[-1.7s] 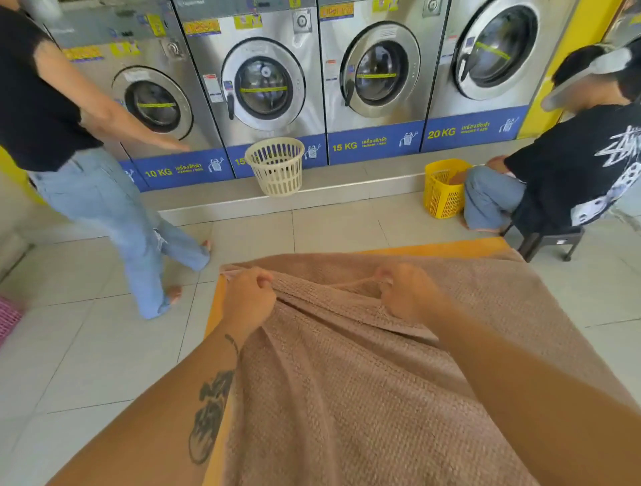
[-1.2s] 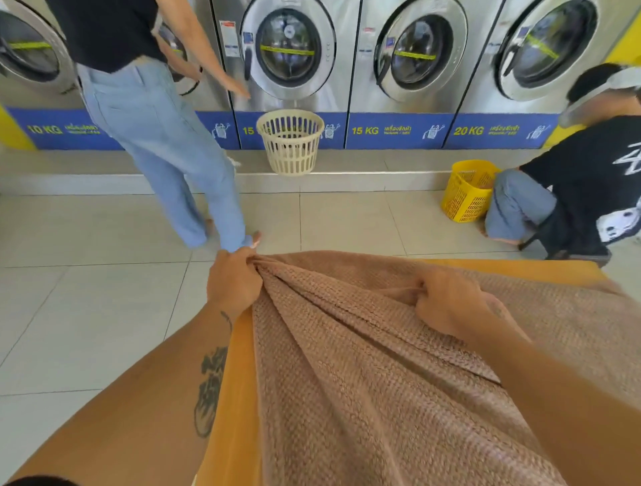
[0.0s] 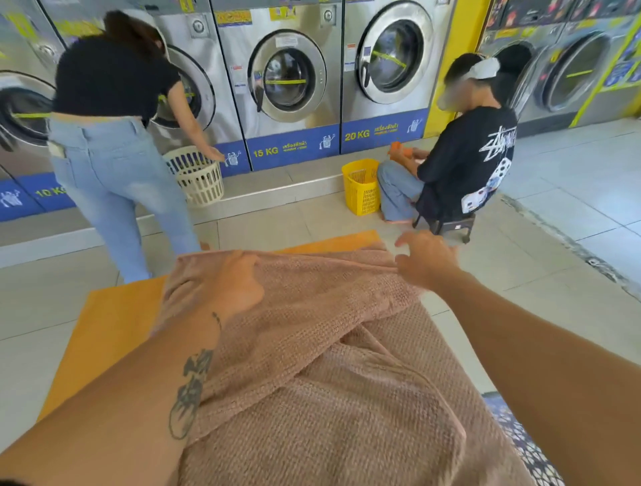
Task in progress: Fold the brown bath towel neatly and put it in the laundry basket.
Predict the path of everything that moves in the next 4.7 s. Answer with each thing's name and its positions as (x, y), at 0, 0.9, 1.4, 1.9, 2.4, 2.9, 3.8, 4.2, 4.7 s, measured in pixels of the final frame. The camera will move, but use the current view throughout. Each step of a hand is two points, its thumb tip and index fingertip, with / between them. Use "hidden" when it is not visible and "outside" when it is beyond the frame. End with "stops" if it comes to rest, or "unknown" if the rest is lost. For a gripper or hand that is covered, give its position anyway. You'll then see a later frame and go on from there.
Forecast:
brown bath towel: (330, 366) (322, 402) (340, 424) (313, 485) outside outside outside outside (153, 436)
left hand: (251, 280)/(261, 259) (375, 416)/(386, 390) (372, 436)/(389, 401) outside outside outside outside (40, 362)/(64, 365) (168, 285)/(184, 274)
right hand: (400, 258)/(395, 246) (574, 467)/(544, 461) outside outside outside outside outside (13, 485)/(81, 427) (119, 373)/(150, 355)

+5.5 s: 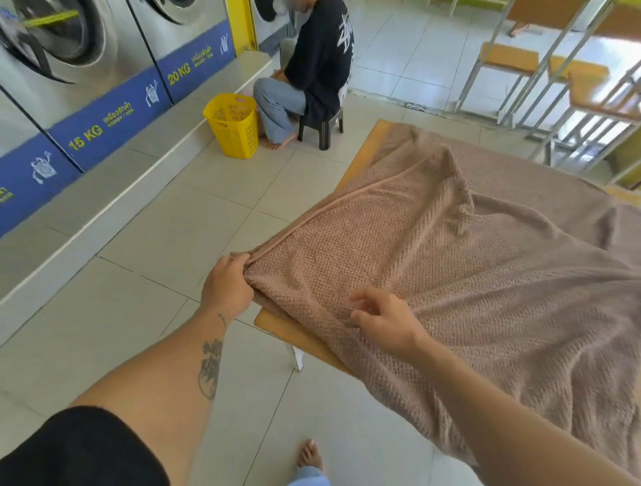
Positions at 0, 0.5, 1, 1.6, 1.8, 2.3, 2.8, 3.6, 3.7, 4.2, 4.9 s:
brown bath towel: (471, 276) (500, 300) (583, 343) (630, 359) outside outside (640, 263) outside outside outside (562, 237)
left hand: (239, 282)/(248, 254) (328, 332)/(328, 310) outside outside outside outside outside outside outside outside (536, 175)/(534, 169)
right hand: (365, 316)/(355, 300) (518, 391)/(488, 364) outside/(620, 464) outside outside outside outside outside outside outside (557, 156)/(543, 167)

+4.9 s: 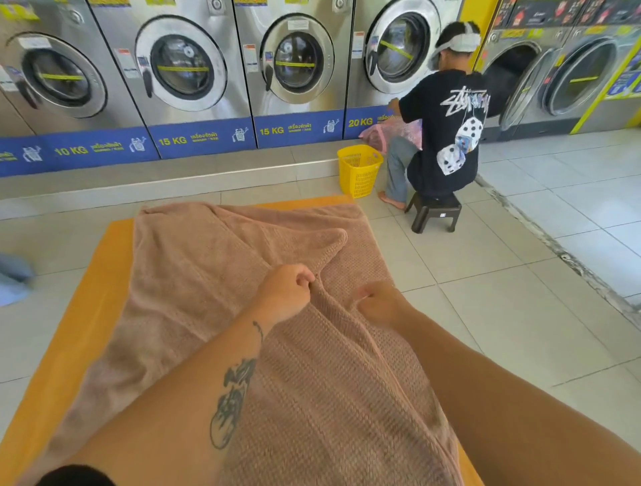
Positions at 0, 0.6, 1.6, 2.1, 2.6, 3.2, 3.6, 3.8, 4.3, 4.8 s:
brown bath towel: (255, 346) (253, 291) (304, 282) (291, 293) (295, 325) (286, 359) (267, 365) (252, 366) (255, 375) (225, 360)
left hand: (302, 281)/(315, 280) (320, 230)/(318, 238) (372, 216)/(377, 206) (360, 262)/(368, 262) (406, 345)/(403, 355) (380, 430)/(381, 408) outside/(315, 468) outside/(263, 462) (121, 476)/(141, 421) (114, 367)/(139, 337)
right hand: (364, 298)/(360, 303) (355, 265)/(353, 265) (398, 256)/(395, 250) (418, 305)/(415, 301) (457, 362)/(449, 360) (471, 443)/(470, 441) outside/(416, 467) outside outside/(263, 455) (128, 429)/(141, 416)

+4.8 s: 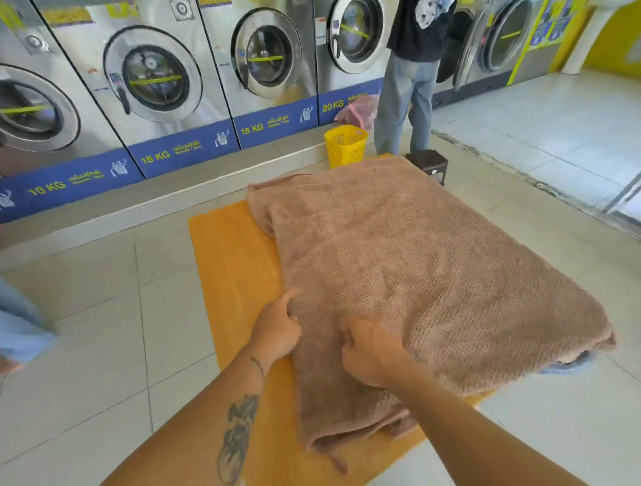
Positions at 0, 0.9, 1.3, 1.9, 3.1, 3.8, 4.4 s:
brown bath towel: (401, 276) (337, 273) (300, 259) (294, 263) (293, 285) (288, 269) (288, 272)
left hand: (294, 315)/(301, 289) (251, 279)/(258, 284) (237, 308)/(254, 297) (239, 353)/(270, 364) (217, 249)/(233, 239) (202, 227)/(209, 225) (209, 238)/(214, 235)
right hand: (349, 345)/(346, 339) (261, 378)/(291, 354) (305, 387)/(294, 370) (272, 481)/(283, 462) (219, 309)/(225, 310) (250, 286)/(253, 284) (268, 297)/(277, 299)

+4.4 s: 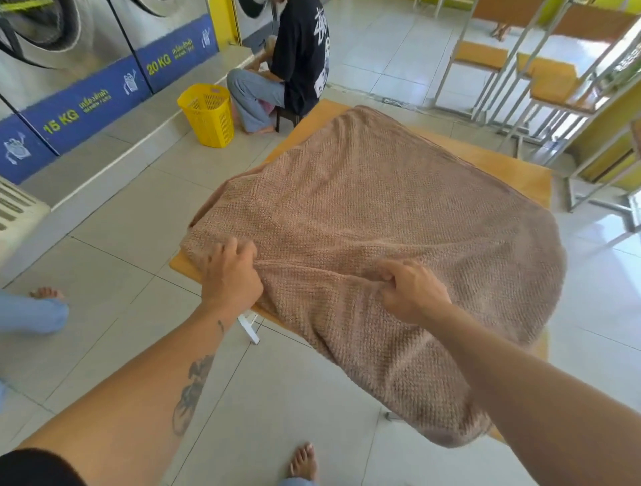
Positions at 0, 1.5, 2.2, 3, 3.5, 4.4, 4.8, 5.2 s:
brown bath towel: (391, 251) (444, 264) (485, 242) (505, 211) (524, 182) (459, 178) (457, 178) (469, 170)
left hand: (244, 270)/(251, 263) (402, 364)/(381, 341) (576, 291)/(548, 264) (560, 223)/(541, 198) (558, 205)/(554, 200) (542, 204)/(511, 200) (522, 201)/(505, 207) (521, 179)/(505, 177)
right hand: (383, 286)/(386, 283) (521, 307)/(508, 303) (575, 245)/(561, 227) (556, 186)/(551, 182) (536, 169)/(520, 173) (460, 161)/(447, 165) (461, 156)/(455, 158) (460, 133)/(452, 141)

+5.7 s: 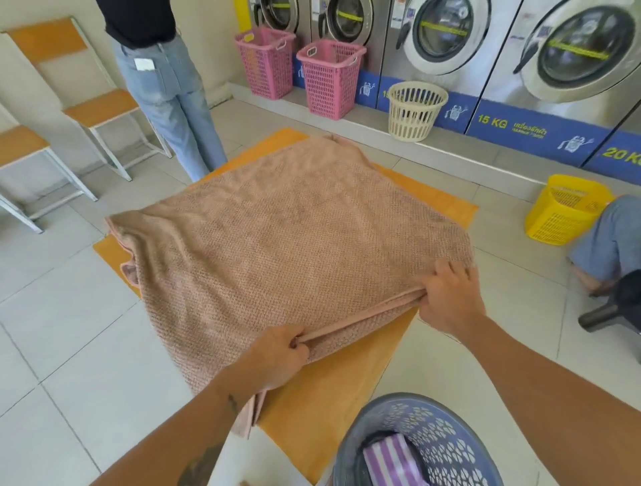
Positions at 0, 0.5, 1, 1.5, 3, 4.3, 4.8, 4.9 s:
brown bath towel: (290, 256) (272, 245) (251, 231) (246, 232) (264, 214) (240, 223) (251, 223) (255, 225)
left hand: (302, 344)/(305, 350) (194, 320)/(217, 315) (156, 258)/(176, 257) (148, 266)/(164, 259) (294, 251)/(309, 214) (204, 320)/(209, 275) (122, 332)/(137, 300) (125, 342)/(138, 306)
right hand: (430, 302)/(424, 291) (376, 244)/(370, 218) (343, 211)/(351, 196) (351, 196)/(365, 182) (360, 175)/(363, 156) (297, 294)/(286, 260) (308, 285)/(303, 258) (309, 289)/(306, 260)

